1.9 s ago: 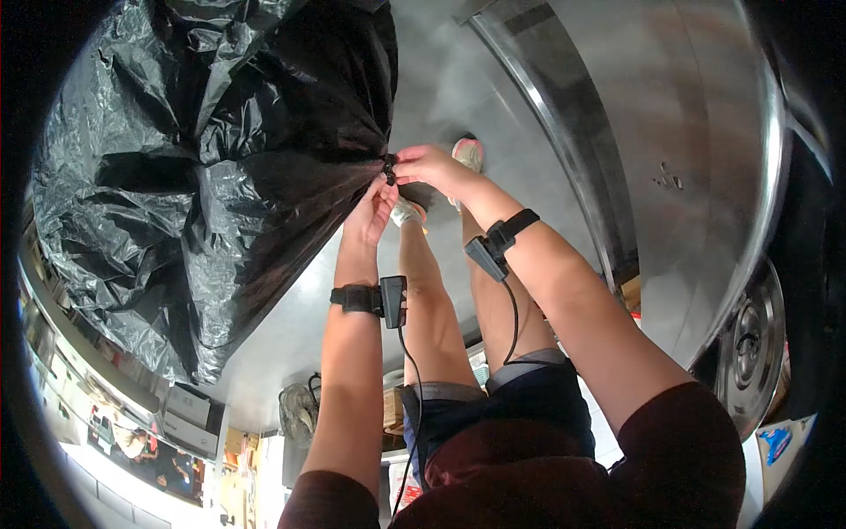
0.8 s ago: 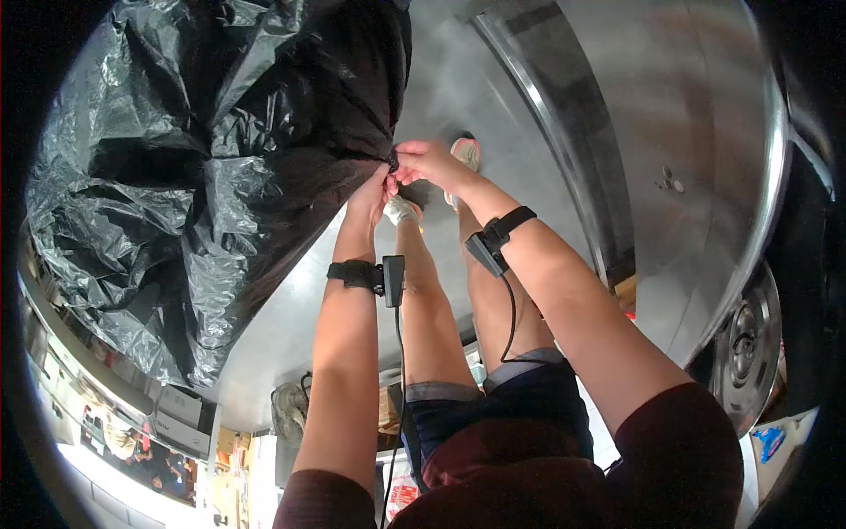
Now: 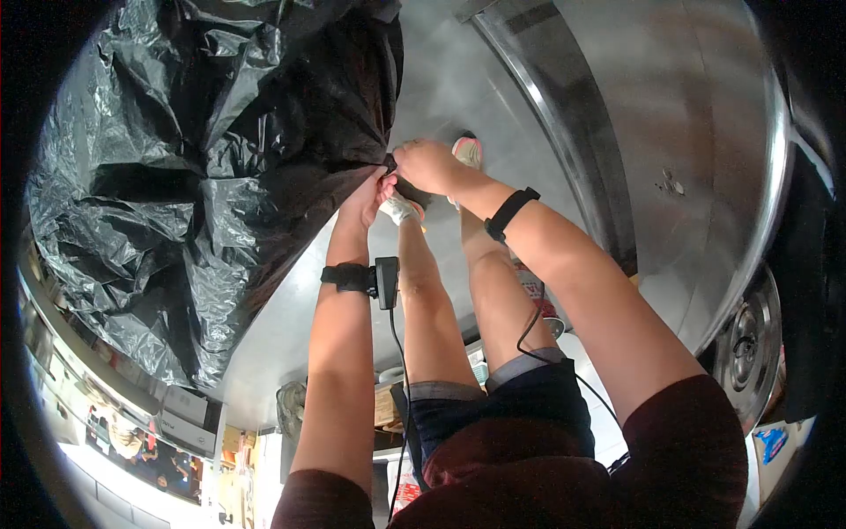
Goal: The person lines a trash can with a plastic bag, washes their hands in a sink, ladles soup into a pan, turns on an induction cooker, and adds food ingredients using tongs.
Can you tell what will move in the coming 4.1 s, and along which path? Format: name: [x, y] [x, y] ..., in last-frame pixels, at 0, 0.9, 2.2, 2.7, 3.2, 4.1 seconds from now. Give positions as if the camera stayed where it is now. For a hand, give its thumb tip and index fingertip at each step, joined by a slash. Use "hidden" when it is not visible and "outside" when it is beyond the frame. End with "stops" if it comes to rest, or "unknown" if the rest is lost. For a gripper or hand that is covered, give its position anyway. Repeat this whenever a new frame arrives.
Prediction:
black plastic trash bag: [211, 179] [129, 173] hidden hidden hidden hidden
left hand: [384, 168]/[391, 167] [208, 396]/[223, 370] [117, 123]/[124, 115] unknown
right hand: [403, 165]/[406, 159] [325, 260]/[344, 249] unknown

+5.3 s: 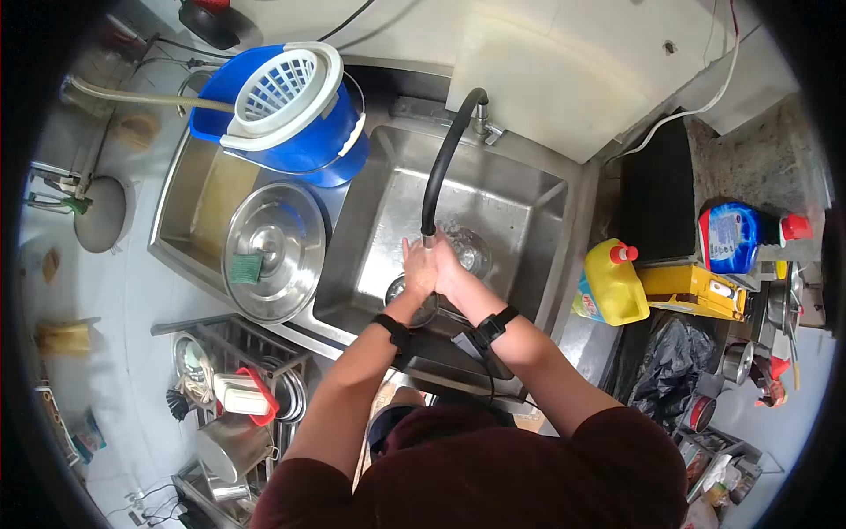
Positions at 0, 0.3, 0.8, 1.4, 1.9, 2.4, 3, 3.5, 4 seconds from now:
left hand: [442, 245]/[434, 239] [449, 254]/[452, 254] [442, 270]/[439, 260] [366, 348]/[361, 337] outside outside/[418, 527] outside outside outside
right hand: [428, 231]/[415, 238] [435, 254]/[431, 258] [481, 149]/[476, 146] [357, 327]/[354, 294] [307, 448]/[307, 439] [283, 520]/[281, 514] outside outside outside

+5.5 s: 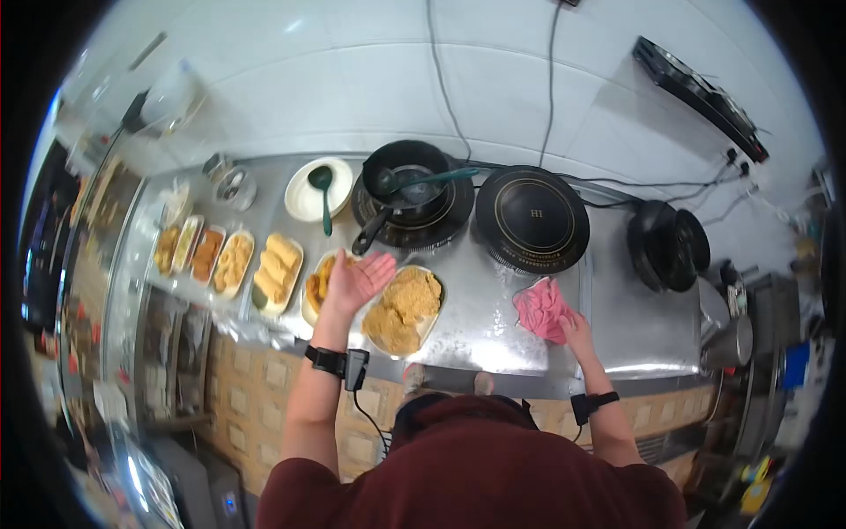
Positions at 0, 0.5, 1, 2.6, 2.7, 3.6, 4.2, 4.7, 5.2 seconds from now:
black saucepan: [407, 180] [427, 188] [703, 355] hidden [727, 512] outside outside stops
green plastic ladle: [423, 179] [468, 187] [712, 393] hidden [733, 502] outside outside stops
left hand: [353, 247]/[385, 251] [419, 239]/[415, 247] [666, 494]/[656, 506] unknown
right hand: [561, 319]/[568, 310] [583, 444]/[586, 440] outside unknown

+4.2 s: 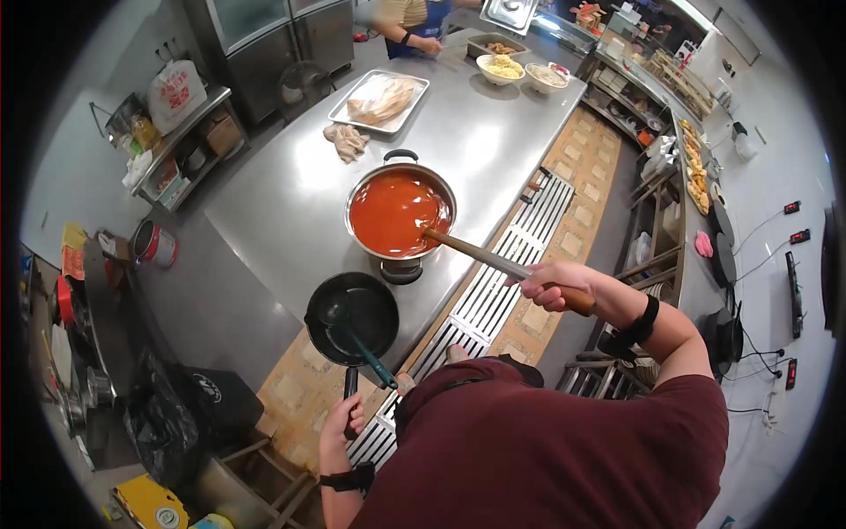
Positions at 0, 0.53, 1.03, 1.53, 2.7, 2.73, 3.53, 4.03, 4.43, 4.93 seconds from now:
black saucepan: [352, 319] [354, 314] [352, 314] [351, 315] [358, 315] [358, 315] [353, 313] [350, 314] [351, 313] [320, 312]
green plastic ladle: [362, 349] [362, 343] [360, 342] [358, 339] [373, 353] [373, 352] [367, 348] [357, 340] [356, 337] [332, 332]
long wooden-handled metal ladle: [486, 258] [502, 252] [493, 250] [474, 237] [481, 263] [481, 262] [492, 260] [488, 246] [469, 226] [459, 248]
left hand: [357, 395]/[356, 405] [354, 390]/[356, 398] [355, 389]/[358, 397] [354, 389]/[357, 398] [356, 392]/[352, 409] [355, 393]/[352, 409] [354, 389]/[358, 397] [353, 387]/[358, 396] [352, 383]/[358, 388] [337, 390]/[330, 394]
right hand: [528, 283]/[514, 285] [556, 305]/[542, 299] [550, 321]/[536, 302] [543, 295]/[535, 274] [505, 282]/[515, 283] [507, 284]/[515, 285] [548, 311]/[538, 302] [547, 316]/[535, 294] [548, 291]/[533, 258] [517, 296]/[508, 286]

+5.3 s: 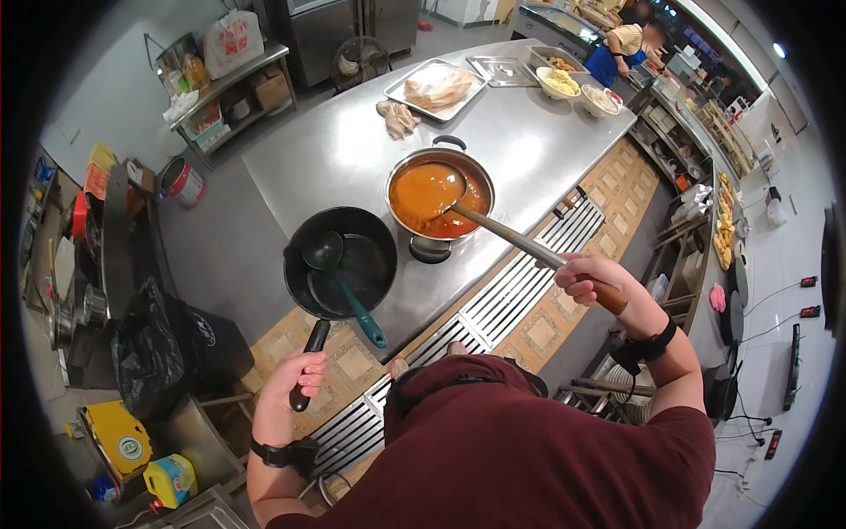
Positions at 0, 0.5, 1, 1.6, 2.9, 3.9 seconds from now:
black saucepan: [340, 262] [349, 251] [400, 208] [405, 200] [346, 257] [395, 211]
green plastic ladle: [346, 291] [353, 280] [405, 235] [440, 217] [369, 274] [418, 230]
long wooden-handled metal ladle: [509, 235] [532, 230] [566, 213] [546, 226] [517, 236] [556, 218]
left hand: [321, 356]/[315, 359] [319, 340]/[309, 345] [357, 275]/[357, 283] [370, 261]/[366, 267] [325, 356]/[321, 360] [355, 284]/[347, 291]
right hand: [564, 272]/[549, 269] [604, 267]/[576, 264] [664, 279]/[623, 264] [629, 325]/[607, 293] [565, 290]/[557, 280] [657, 290]/[619, 269]

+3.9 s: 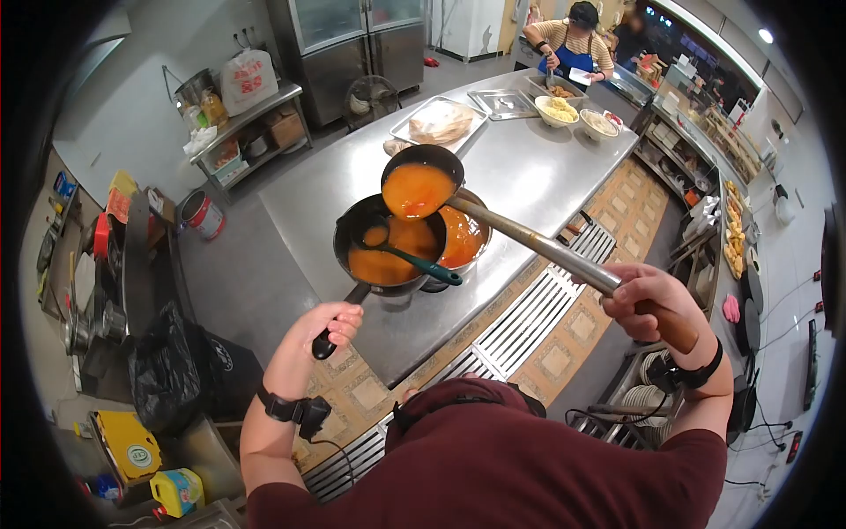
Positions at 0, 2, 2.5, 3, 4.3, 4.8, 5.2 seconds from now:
black saucepan: [389, 242] hidden [447, 372] [595, 347] [721, 215] [761, 239] [773, 256]
green plastic ladle: [410, 258] hidden [463, 392] [591, 369] [720, 228] [760, 247] [772, 260]
long wooden-handled metal ladle: [529, 239] hidden [500, 279] [555, 282] hidden hidden hidden

